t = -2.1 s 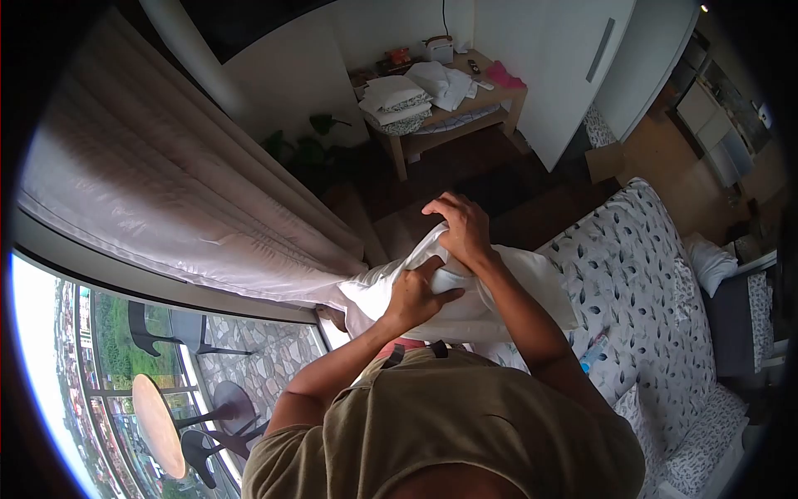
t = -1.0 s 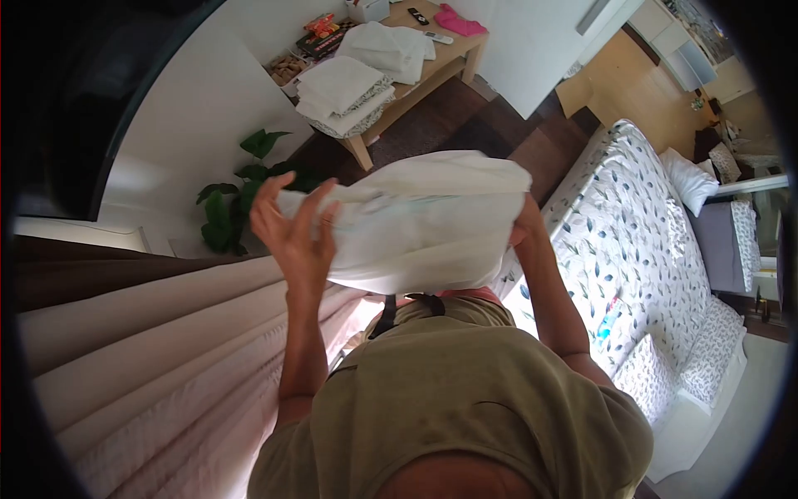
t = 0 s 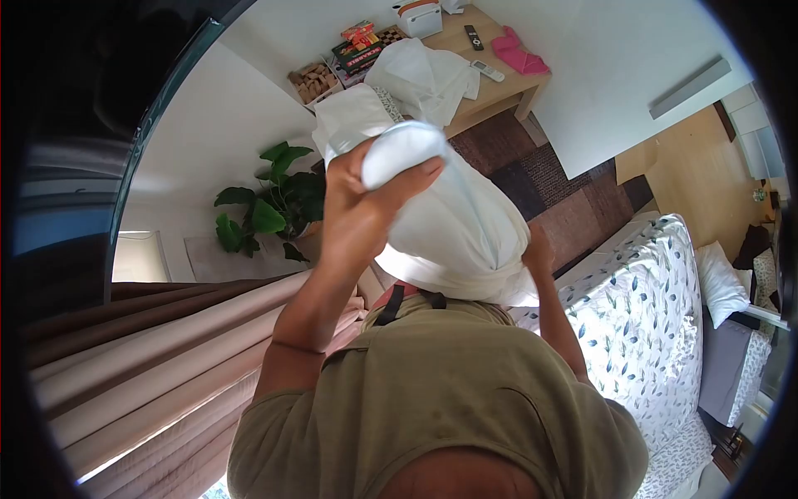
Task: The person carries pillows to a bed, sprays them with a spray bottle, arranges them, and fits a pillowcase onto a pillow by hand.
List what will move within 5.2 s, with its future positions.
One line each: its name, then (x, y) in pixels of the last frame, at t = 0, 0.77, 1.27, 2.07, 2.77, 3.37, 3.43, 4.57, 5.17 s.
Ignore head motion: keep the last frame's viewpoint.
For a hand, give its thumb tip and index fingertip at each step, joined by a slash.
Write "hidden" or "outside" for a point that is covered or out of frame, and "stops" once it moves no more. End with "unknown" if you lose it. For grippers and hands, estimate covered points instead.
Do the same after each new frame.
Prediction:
white pillow with blue piping: (443, 212) (480, 186) (491, 174) (457, 353) (357, 207) (407, 254) (424, 251) (477, 246) (453, 248)
cream pillowcase: (461, 249) (512, 237) (510, 231) (561, 208) (528, 183) (544, 196) (555, 213) (549, 228) (567, 203)
left hand: (433, 161)/(426, 138) (456, 244)/(446, 207) (522, 116)/(536, 84) outside (272, 296)/(281, 278) (444, 231)/(428, 187) (462, 243)/(456, 205) (469, 262)/(478, 233) (462, 229)/(466, 201)
right hand: (526, 235)/(530, 222) (487, 121)/(487, 127) (574, 134)/(573, 128) (461, 194)/(431, 145) (485, 135)/(476, 128) (487, 215)/(480, 172) (488, 220)/(476, 178) (581, 209)/(594, 195) (494, 214)/(508, 198)

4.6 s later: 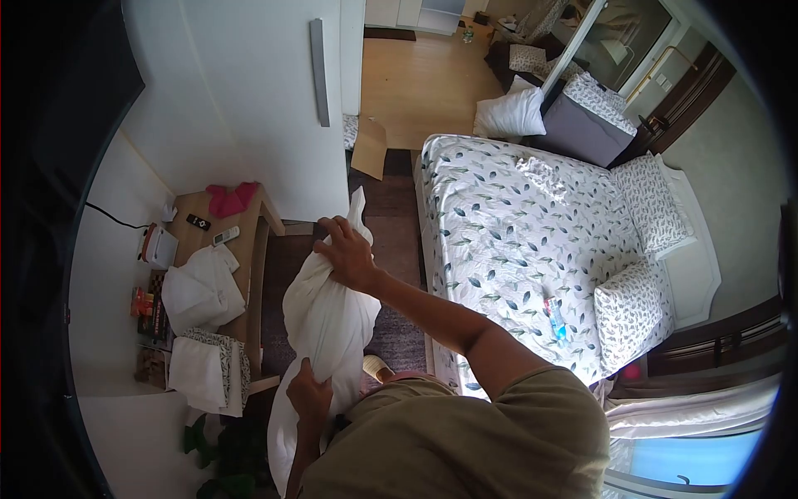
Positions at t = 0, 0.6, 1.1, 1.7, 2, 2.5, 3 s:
white pillow with blue piping: (318, 362) (310, 381) (305, 383) (342, 361) (347, 360) (341, 353) (311, 338)
cream pillowcase: (330, 299) (304, 284) (327, 272) (354, 281) (364, 286) (388, 279) (412, 248)
left hand: (328, 375)/(308, 356) (299, 366)/(279, 351) (299, 356)/(292, 352) (322, 356)/(318, 342) (321, 365)/(310, 344) (310, 369)/(299, 349) (228, 412)/(215, 405)
right hand: (330, 263)/(320, 248) (285, 345)/(273, 331) (288, 362)/(276, 344) (366, 232)/(361, 214) (384, 222)/(385, 199) (367, 244)/(363, 219) (445, 231)/(448, 217)

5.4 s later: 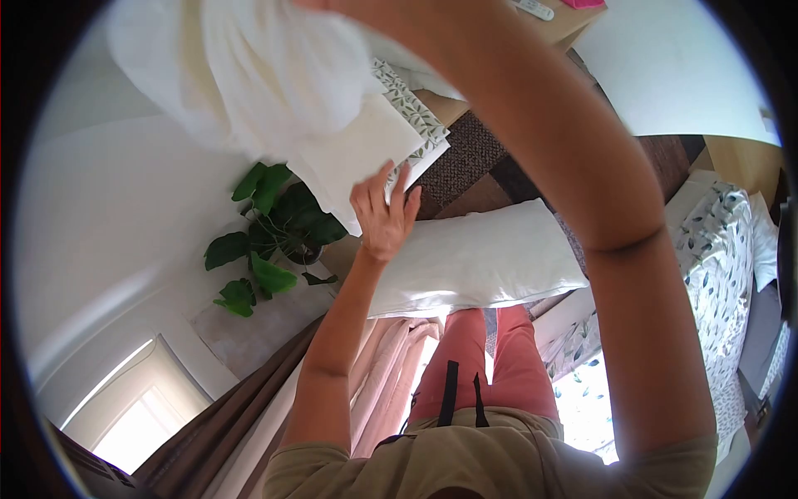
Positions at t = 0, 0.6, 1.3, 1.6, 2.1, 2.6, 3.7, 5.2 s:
cream pillowcase: hidden (352, 91) (357, 102) (371, 124) stops
white pillowcase: (424, 160) (383, 176) (503, 203) (496, 244) (608, 408) (629, 498) outside outside

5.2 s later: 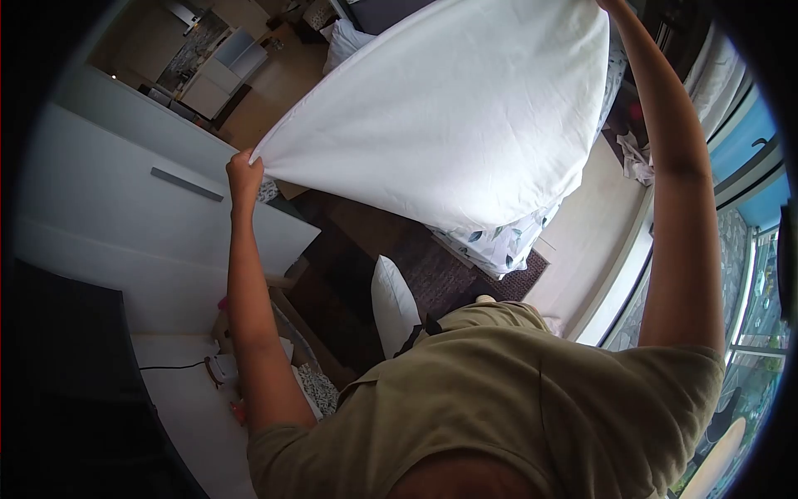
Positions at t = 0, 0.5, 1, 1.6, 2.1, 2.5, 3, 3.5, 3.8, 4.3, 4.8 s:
white pillow with blue piping: (394, 306) (394, 306) (394, 306) (392, 305) (399, 231) (522, 72) (620, 69) (658, 126) (657, 176) (651, 158) (642, 138)
white pillowcase: (461, 119) (455, 115) (477, 168) (470, 177) (470, 177) (470, 177) (470, 177) (470, 177) (489, 180) (482, 176) (483, 175)
left hand: (257, 155)/(258, 144) (291, 101)/(292, 95) (357, 206)/(364, 202) (384, 299)/(364, 290) (317, 275)/(318, 266) (328, 120)/(326, 96) (486, 4)/outside (559, 144)/(559, 142) (572, 167)/(563, 160) (546, 151)/(544, 151) (530, 136)/(534, 126)
right hand: outside (600, 20)/(607, 25) (598, 200)/(604, 198) (548, 265)/(558, 258) (441, 265)/(461, 236) (567, 140)/(570, 122) (691, 71)/(688, 83) (681, 125)/(686, 124) (691, 160)/(700, 162) (687, 155)/(688, 156) (672, 154)/(668, 148)

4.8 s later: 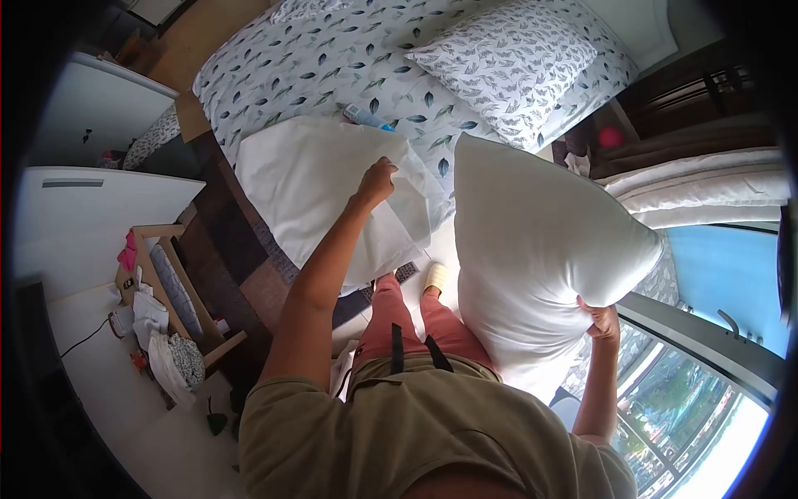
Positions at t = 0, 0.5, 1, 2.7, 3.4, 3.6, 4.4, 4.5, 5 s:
white pillow with blue piping: (542, 256) (467, 252) (370, 163) (349, 180) (159, 156) (162, 97) (175, 292) (101, 403) (347, 283)
white pillowcase: (330, 193) (304, 175) (292, 185) (309, 121) (348, 3) outside (403, 47) (342, 92) (309, 199)
left hand: (385, 174)/(399, 159) (357, 179)/(380, 132) (316, 193)/(315, 147) (304, 175)/(298, 161) (266, 65)/(254, 62) (256, 17)/(244, 7) (267, 372)/(257, 366) (245, 340)/(231, 328) (302, 273)/(290, 275)
right hand: (573, 303)/(578, 286) (524, 276)/(514, 245) (350, 149)/(376, 91) (322, 207)/(323, 173) outside unknown

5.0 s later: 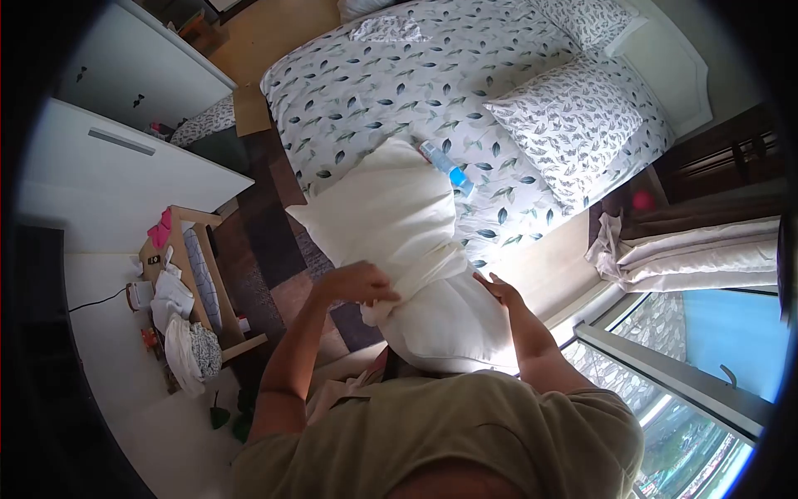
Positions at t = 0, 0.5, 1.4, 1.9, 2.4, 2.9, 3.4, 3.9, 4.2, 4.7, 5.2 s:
white pillow with blue piping: (443, 312) (482, 285) (396, 208) (409, 288) (393, 265) (352, 299) (393, 164) (407, 109) (434, 183) (376, 288) (439, 371)
white pillowcase: (387, 225) (376, 163) (379, 185) (345, 211) (231, 222) (566, 343) (368, 261) (373, 283) (356, 336) (438, 435) (497, 481)
left hand: (398, 296)/(380, 296) (405, 184)/(410, 139) (464, 290)/(466, 281) (338, 310)/(340, 303) (154, 233)/(163, 214) (223, 243)/(224, 232) (221, 124)/(232, 116) (178, 78)/(186, 74) (186, 76)/(198, 65) (446, 392)/(437, 327) (349, 497)/(356, 441)
right hand: (478, 275)/(491, 273) (466, 221)/(465, 193) (353, 223)/(353, 206) (377, 236)/(372, 213) (442, 181)/(439, 176) (528, 277)/(519, 262) (483, 263)/(486, 219) (529, 297)/(537, 272) (531, 438)/(525, 381) (518, 476)/(588, 464) (661, 458)/(689, 447)

